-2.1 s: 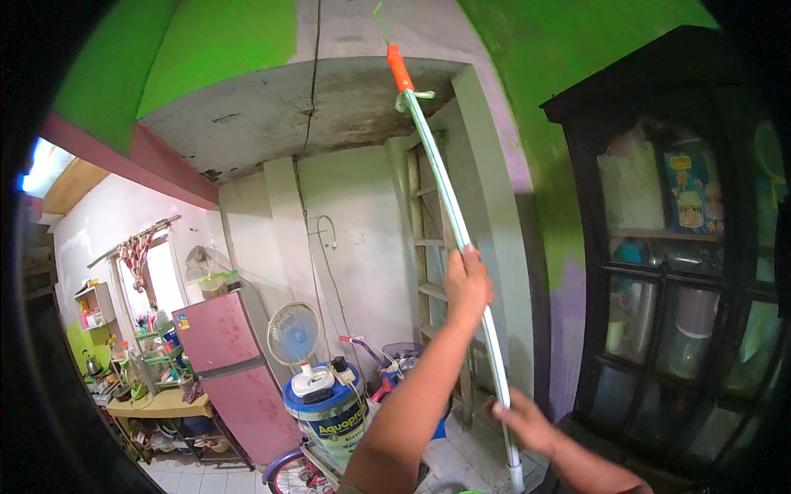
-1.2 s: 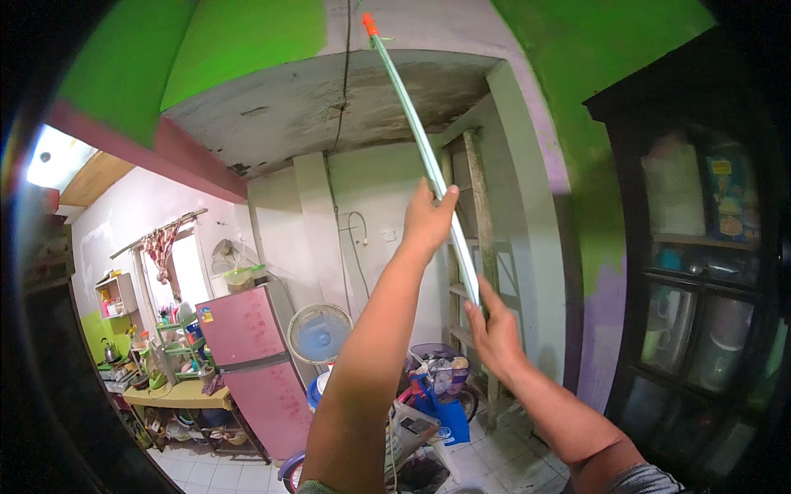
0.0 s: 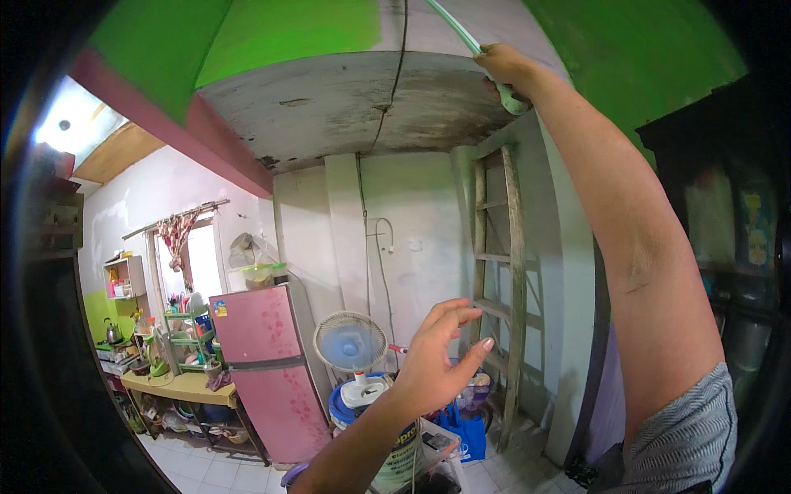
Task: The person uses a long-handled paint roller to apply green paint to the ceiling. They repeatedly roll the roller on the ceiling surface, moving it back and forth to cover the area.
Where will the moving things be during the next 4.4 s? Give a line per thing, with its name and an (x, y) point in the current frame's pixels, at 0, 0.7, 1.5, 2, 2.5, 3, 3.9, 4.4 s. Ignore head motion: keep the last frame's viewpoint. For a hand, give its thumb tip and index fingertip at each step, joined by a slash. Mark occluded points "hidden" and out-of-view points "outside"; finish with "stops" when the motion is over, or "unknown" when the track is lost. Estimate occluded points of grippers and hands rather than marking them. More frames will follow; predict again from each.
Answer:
long-handled paint roller with orange grip: (452, 22) (503, 154) (509, 258) (507, 269) (511, 277) (529, 298) (534, 254) (530, 251)
left hand: (486, 343)/(477, 313) (510, 344)/(502, 323) (541, 362)/(542, 355) (536, 360)/(535, 356) (541, 373)/(540, 373) (556, 378)/(555, 374) (562, 333)/(558, 330) (556, 331)/(552, 324)
right hand: (471, 55)/(476, 67) (541, 278)/(548, 245) outside/(562, 484) outside/(557, 487) outside outside (568, 489)/(574, 477) (563, 477)/(573, 457)

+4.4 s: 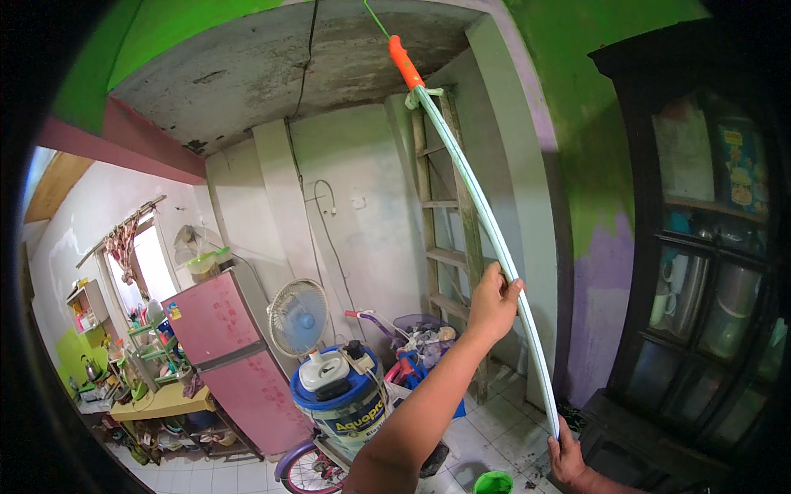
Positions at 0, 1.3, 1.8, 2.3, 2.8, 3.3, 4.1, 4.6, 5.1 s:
long-handled paint roller with orange grip: (476, 191) (440, 89) outside outside (468, 97) (480, 202) (461, 211) (464, 202) (461, 200)
left hand: (518, 283)/(513, 275) (481, 344)/(465, 321) (411, 388)/(405, 373) (407, 395)/(404, 382) (457, 401)/(454, 387) (524, 400)/(524, 390) (524, 345)/(513, 321) (527, 330)/(521, 312) (523, 328)/(514, 308)
right hand: (551, 444)/(558, 420) (522, 279)/(532, 244) (443, 54)/(455, 36) (457, 26)/(456, 22) (559, 301)/(567, 261) (560, 479)/(577, 448) (534, 483)/(547, 454) (541, 477)/(555, 447) (537, 473)/(548, 445)

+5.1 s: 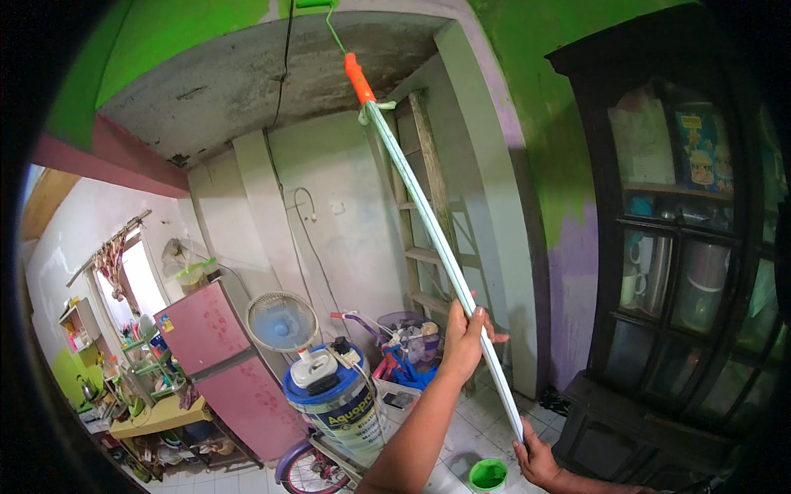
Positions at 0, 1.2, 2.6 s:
long-handled paint roller with orange grip: (420, 201) (436, 208) (406, 2)
left hand: (481, 310)/(474, 293) (496, 329)/(485, 310) (412, 295)/(401, 286)
right hand: (516, 448)/(524, 421) (522, 446)/(530, 421) (430, 47)/(432, 23)

